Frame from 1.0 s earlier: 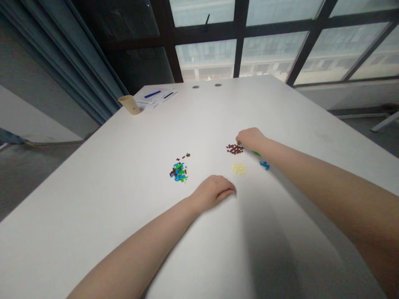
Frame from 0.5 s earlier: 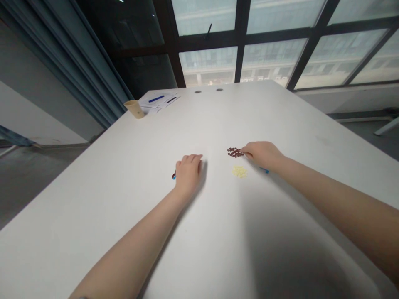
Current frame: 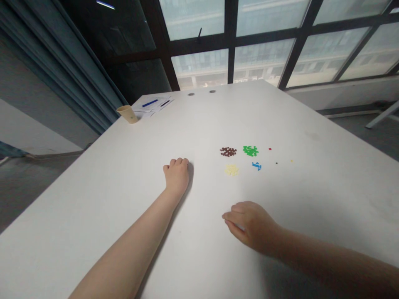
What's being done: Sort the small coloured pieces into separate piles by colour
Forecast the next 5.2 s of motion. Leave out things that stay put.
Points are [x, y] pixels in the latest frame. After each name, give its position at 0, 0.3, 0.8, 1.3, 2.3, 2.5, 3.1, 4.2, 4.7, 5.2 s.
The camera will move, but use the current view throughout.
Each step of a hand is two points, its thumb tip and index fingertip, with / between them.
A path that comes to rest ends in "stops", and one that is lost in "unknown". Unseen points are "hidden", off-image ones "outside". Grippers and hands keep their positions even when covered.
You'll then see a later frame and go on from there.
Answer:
long thin brown piece: hidden hidden [223, 180] [231, 191] [234, 197] [234, 198] [237, 198] [235, 144] [230, 147] [230, 147]
small brown piece: hidden hidden [192, 167] [192, 167] [192, 167] [192, 167] [192, 167] [192, 167] [205, 174] [223, 182]
left hand: [185, 165]/[188, 165] [184, 167]/[188, 167] [221, 182]/[220, 181] [229, 195]/[225, 193] [232, 200]/[230, 201] [232, 200]/[229, 201] [230, 194]/[227, 194] [231, 191]/[231, 192] [190, 171]/[194, 171] [223, 183]/[224, 183]
right hand: [230, 222]/[228, 223] [234, 226]/[232, 229] [238, 211]/[234, 215] [240, 203]/[237, 204] [240, 201]/[238, 202] [239, 202]/[236, 200] [241, 201]/[240, 203] [238, 144]/[235, 145] [235, 212]/[236, 218] [237, 209]/[238, 216]

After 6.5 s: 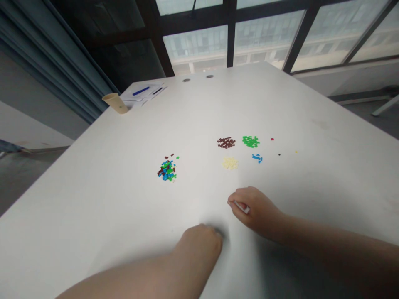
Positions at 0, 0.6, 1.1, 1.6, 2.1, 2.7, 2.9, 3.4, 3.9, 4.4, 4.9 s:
small brown piece: hidden hidden [224, 187] [223, 186] [223, 190] [228, 197] [229, 198] [235, 154] [217, 144] stops
small green piece: [178, 157] [178, 157] [178, 157] [178, 157] [178, 157] [178, 157] [178, 157] [178, 157] [178, 157] [191, 166] [208, 177]
left hand: [219, 241]/[219, 251] [223, 224]/[230, 229] [224, 187]/[223, 182] [222, 188]/[222, 179] [223, 191]/[224, 180] [228, 199]/[231, 180] [229, 199]/[231, 181] [231, 194]/[235, 192] [234, 195]/[236, 194] [192, 164]/[198, 162] [179, 162]/[184, 161]
right hand: [235, 205]/[236, 212] [238, 207]/[242, 212] [235, 204]/[244, 210] [235, 204]/[244, 211] [239, 198]/[244, 206] [233, 202]/[228, 199] [234, 201]/[228, 198] [236, 155]/[234, 154] [218, 145]/[217, 146] [233, 180]/[238, 188] [238, 195]/[243, 202]

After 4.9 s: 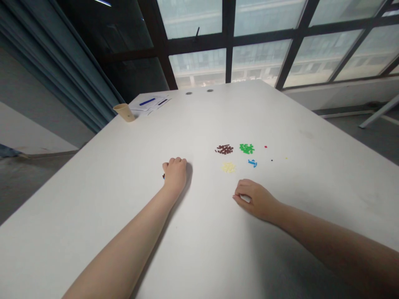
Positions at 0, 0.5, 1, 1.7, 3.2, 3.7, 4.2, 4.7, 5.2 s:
small green piece: [209, 178] [229, 191] [228, 190] [230, 192] [248, 155] [254, 149] hidden hidden hidden
left hand: [182, 166]/[187, 165] [229, 190]/[232, 191] [227, 190]/[228, 189] [229, 191]/[231, 193] [235, 196]/[235, 202] [234, 198]/[234, 202] [187, 166]/[189, 167] [177, 168]/[179, 169] [175, 172]/[179, 173]
right hand: [236, 196]/[240, 202] [236, 197]/[239, 203] [237, 197]/[241, 204] [237, 196]/[235, 196] [252, 159]/[248, 158] [255, 151]/[257, 155] [231, 204]/[240, 213] stops

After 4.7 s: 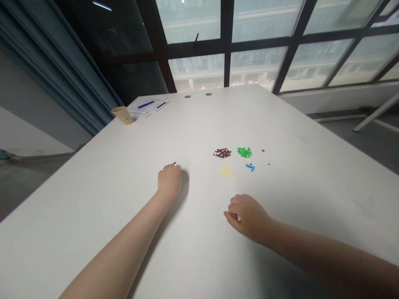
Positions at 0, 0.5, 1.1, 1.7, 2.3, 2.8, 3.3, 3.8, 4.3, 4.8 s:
small blue piece: hidden hidden hidden [226, 201] [228, 202] [231, 208] [254, 164] [253, 165] hidden hidden
left hand: [175, 172]/[178, 173] [173, 176]/[177, 177] [196, 174]/[199, 173] [225, 198]/[221, 192] [228, 201]/[223, 195] [230, 206]/[229, 198] [230, 201]/[229, 198] [227, 194]/[228, 197] [186, 174]/[187, 175] [176, 171]/[177, 173]
right hand: [228, 213]/[237, 220] [228, 212]/[237, 220] [229, 212]/[237, 221] [231, 216]/[238, 224] [238, 210]/[234, 198] [236, 208]/[229, 206] [258, 164]/[255, 165] [267, 160]/[258, 157] [243, 210]/[243, 215] [240, 209]/[241, 215]

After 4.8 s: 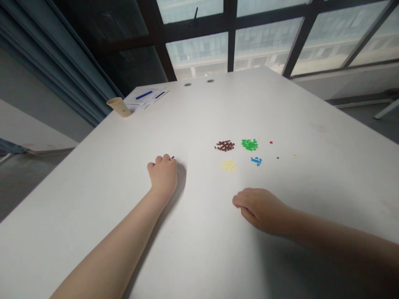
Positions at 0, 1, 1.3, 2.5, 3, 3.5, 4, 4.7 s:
small pale yellow piece: hidden [225, 194] [225, 194] [225, 195] [227, 198] [231, 205] [237, 167] hidden
left hand: [174, 166]/[176, 168] [226, 196]/[224, 196] [226, 196]/[225, 196] [225, 198]/[227, 196] [227, 197]/[230, 199] [232, 205]/[233, 208] [237, 214]/[243, 210] [227, 192]/[230, 196]
right hand: [244, 207]/[244, 214] [244, 205]/[243, 212] [244, 206]/[244, 212] [244, 206]/[243, 211] [248, 198]/[243, 195] [236, 207]/[230, 205] [242, 168]/[238, 168] [247, 176]/[243, 181]

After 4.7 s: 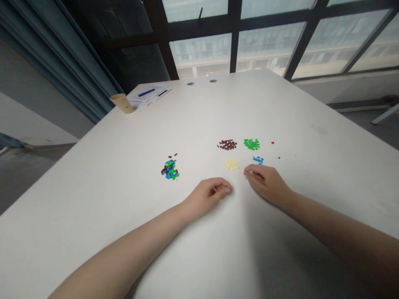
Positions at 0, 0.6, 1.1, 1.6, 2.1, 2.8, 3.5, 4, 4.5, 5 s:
long pale yellow piece: hidden hidden [222, 188] [230, 200] [223, 179] [231, 193] [245, 165] [239, 168] hidden hidden
left hand: [229, 189]/[232, 193] [178, 165]/[181, 167] [211, 176]/[218, 174] [231, 200]/[234, 203] [224, 182]/[227, 183] [230, 193]/[231, 192] [235, 195]/[235, 201] [235, 194]/[234, 199] [172, 161]/[176, 162] [187, 161]/[191, 161]
right hand: [249, 175]/[245, 179] [245, 213]/[250, 220] [245, 213]/[250, 220] [247, 214]/[250, 219] [247, 214]/[252, 218] [243, 200]/[238, 197] [248, 163]/[251, 168] [242, 167]/[241, 169] [243, 193]/[249, 201] [242, 194]/[246, 199]

